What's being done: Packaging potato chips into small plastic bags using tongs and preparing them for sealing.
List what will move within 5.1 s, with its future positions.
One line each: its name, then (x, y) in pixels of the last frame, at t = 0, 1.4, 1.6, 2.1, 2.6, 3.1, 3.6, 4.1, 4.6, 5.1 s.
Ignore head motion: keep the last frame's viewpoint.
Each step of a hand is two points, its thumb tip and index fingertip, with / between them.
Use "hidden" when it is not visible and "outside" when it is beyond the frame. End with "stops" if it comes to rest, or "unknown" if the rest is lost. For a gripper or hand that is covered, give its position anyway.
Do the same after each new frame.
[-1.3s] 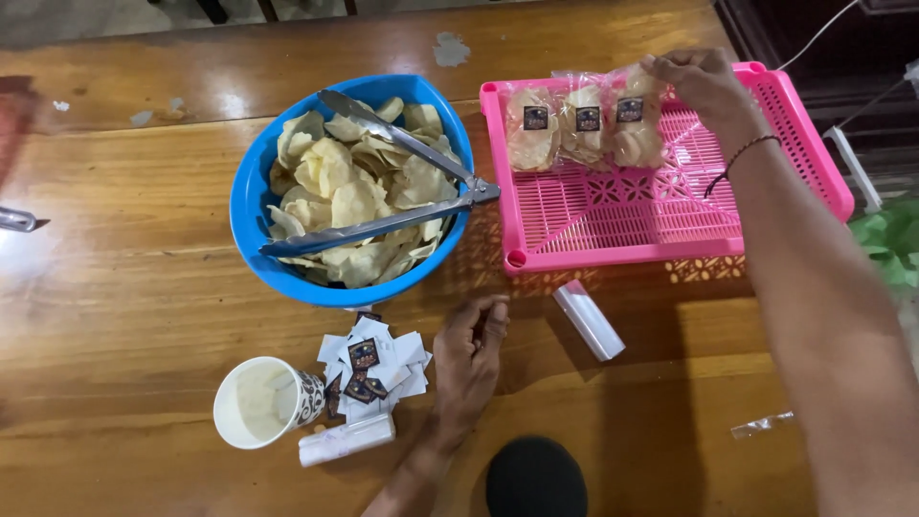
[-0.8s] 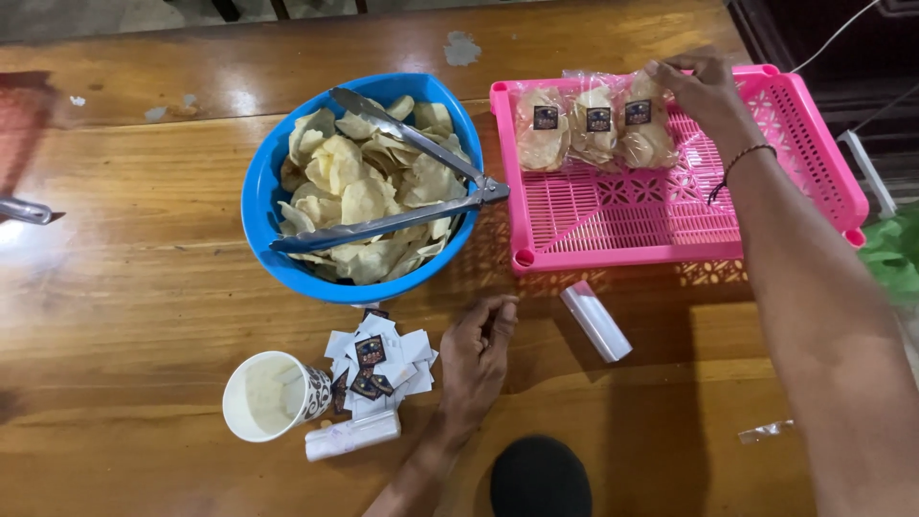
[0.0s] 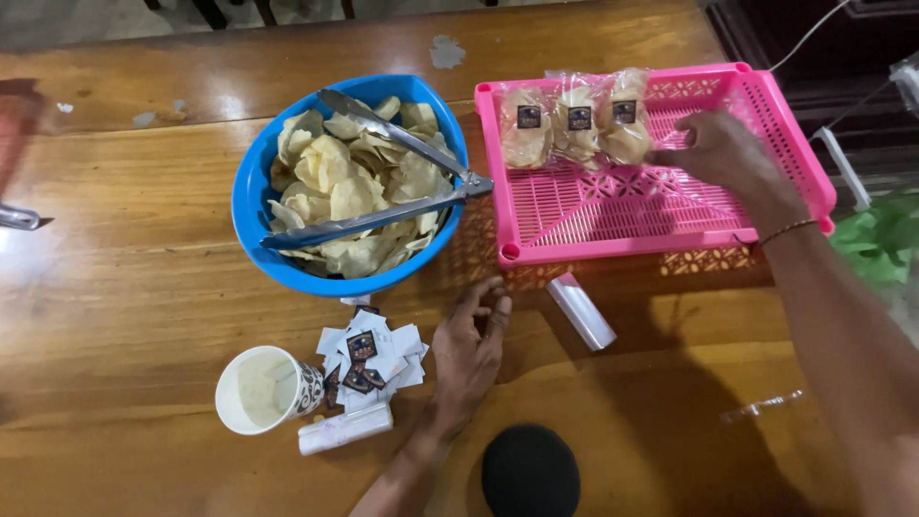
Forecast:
empty clear plastic bag: hidden hidden hidden hidden hidden hidden (593, 295) (610, 282) (649, 274) (601, 257)
left hand: (506, 302)/(500, 280) (500, 311)/(497, 305) (494, 325)/(483, 330) (516, 313)/(515, 301) (540, 321)/(538, 303) (562, 312)/(561, 279) (566, 312)/(567, 278) (569, 309)/(568, 274) (581, 308)/(579, 275) (592, 276)/(589, 261)
right hand: (645, 153)/(664, 128) (449, 264)/(447, 214) (409, 395)/(417, 373) (434, 211)/(449, 166) (587, 325)/(602, 307) (604, 303)/(612, 299) (597, 299)/(603, 294) (636, 270)/(630, 287) (701, 243)/(677, 283) (635, 240)/(594, 230)

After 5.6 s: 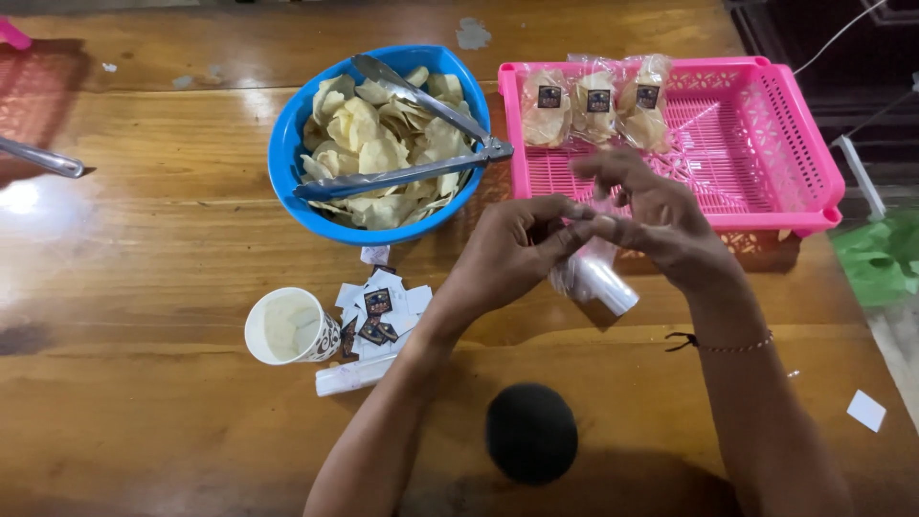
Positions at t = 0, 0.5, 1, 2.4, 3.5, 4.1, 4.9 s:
empty clear plastic bag: (586, 256) (592, 247) (587, 209) (611, 198) (645, 192) (626, 189) (635, 204)
left hand: (594, 224)/(598, 212) (556, 193)/(564, 195) (518, 168)/(526, 166) (518, 186)/(539, 171) (559, 241)/(566, 224) (540, 205)/(544, 194) (578, 239)/(565, 197)
right hand: (589, 228)/(575, 164) (690, 231)/(648, 228) (672, 207)/(664, 200) (715, 161)/(700, 177) (735, 140)/(735, 168) (734, 140)/(728, 158) (701, 190)/(706, 208)

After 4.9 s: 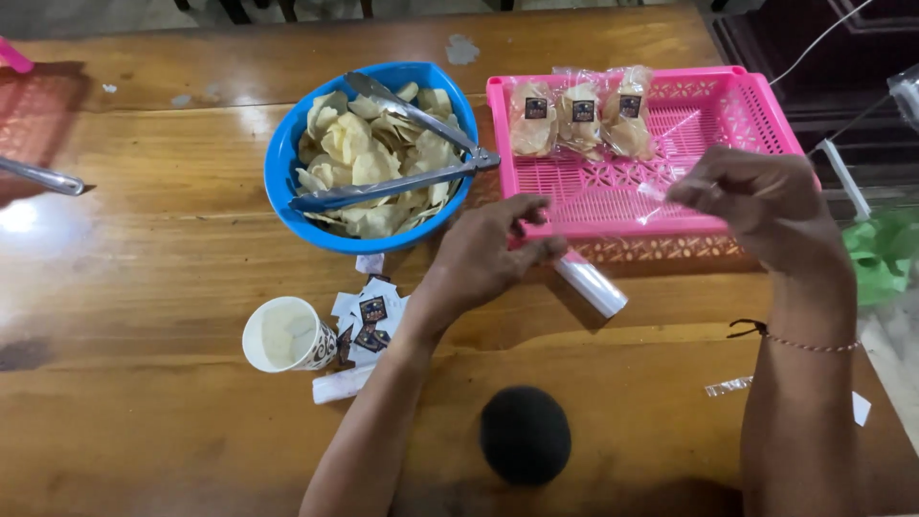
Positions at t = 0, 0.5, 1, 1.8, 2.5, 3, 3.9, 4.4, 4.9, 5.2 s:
empty clear plastic bag: (617, 213) (577, 258) (579, 264) (564, 296) (538, 283) (570, 315) (569, 250) (574, 266) (560, 253) (565, 239)
left hand: (564, 246)/(551, 207) (566, 234)/(568, 226) (583, 250)/(582, 212) (579, 233)/(581, 230) (586, 240)/(545, 241) (555, 203)/(543, 265) (585, 236)/(559, 236) (571, 218)/(572, 221) (552, 205)/(553, 200) (581, 218)/(584, 214)
right hand: (678, 198)/(684, 215) (615, 249)/(614, 238) (614, 233)/(618, 233) (601, 244)/(594, 242) (600, 245)/(590, 227) (601, 240)/(590, 231) (590, 244)/(591, 242) (599, 223)/(596, 234) (596, 229)/(599, 243) (578, 235)/(587, 199)

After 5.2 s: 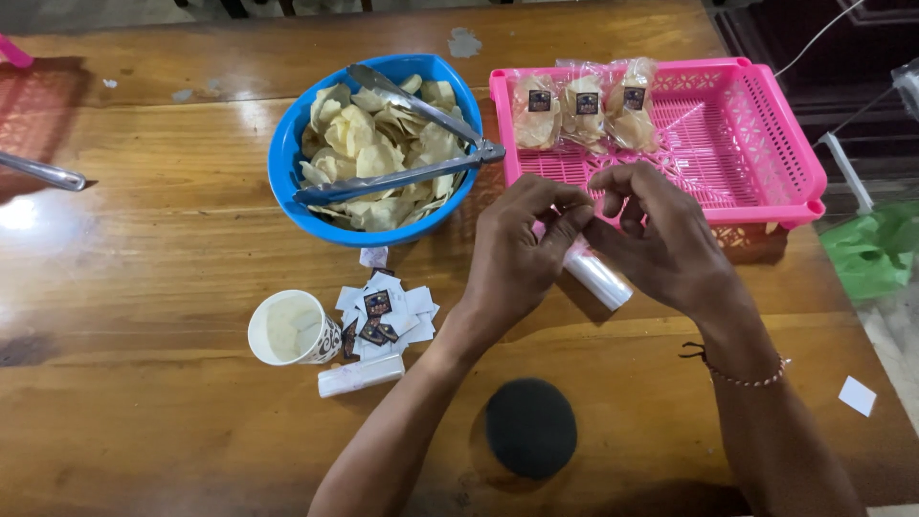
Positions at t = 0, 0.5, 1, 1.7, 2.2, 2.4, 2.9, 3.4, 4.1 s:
empty clear plastic bag: (572, 233) (574, 168) (565, 163) (563, 191) (582, 184) (578, 201) (575, 203) (574, 217) (569, 229)
left hand: (588, 211)/(591, 207) (562, 216)/(556, 191) (558, 189)/(547, 184) (539, 189)/(531, 167) (583, 209)/(551, 159) (592, 219)/(557, 160) (539, 214)/(543, 202) (546, 223)/(550, 212) (543, 220)/(540, 223)
right hand: (584, 229)/(594, 192) (621, 196)/(615, 193) (610, 200)/(595, 198) (591, 227)/(579, 182) (618, 185)/(612, 171) (613, 196)/(605, 176) (612, 200)/(607, 175) (605, 203)/(602, 193) (575, 246)/(571, 190)

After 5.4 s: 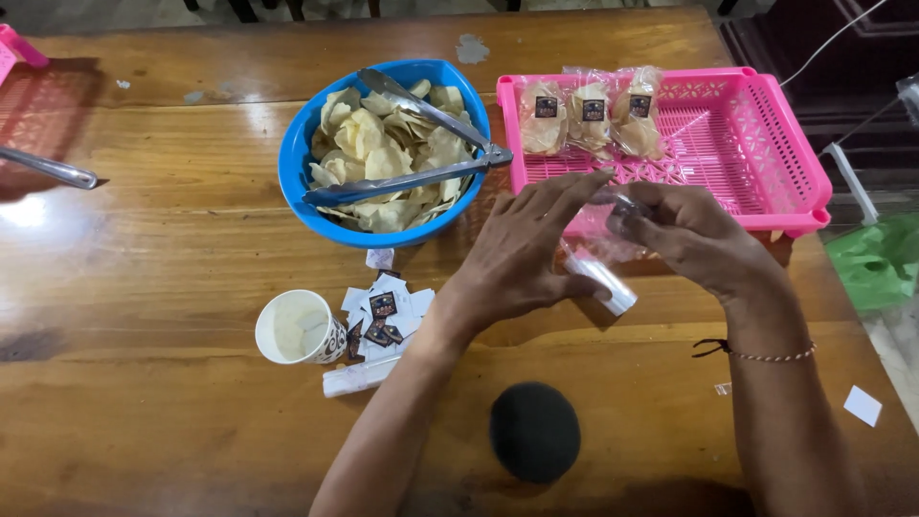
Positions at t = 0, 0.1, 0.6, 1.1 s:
empty clear plastic bag: (603, 227) (604, 230) (605, 242) (601, 299)
left hand: (605, 299)/(604, 173) (615, 285)/(600, 169) (614, 273)/(600, 191) (581, 320)/(608, 319)
right hand: (613, 226)/(613, 235) (612, 229)/(607, 236) (613, 225)/(619, 246) (616, 291)/(585, 289)

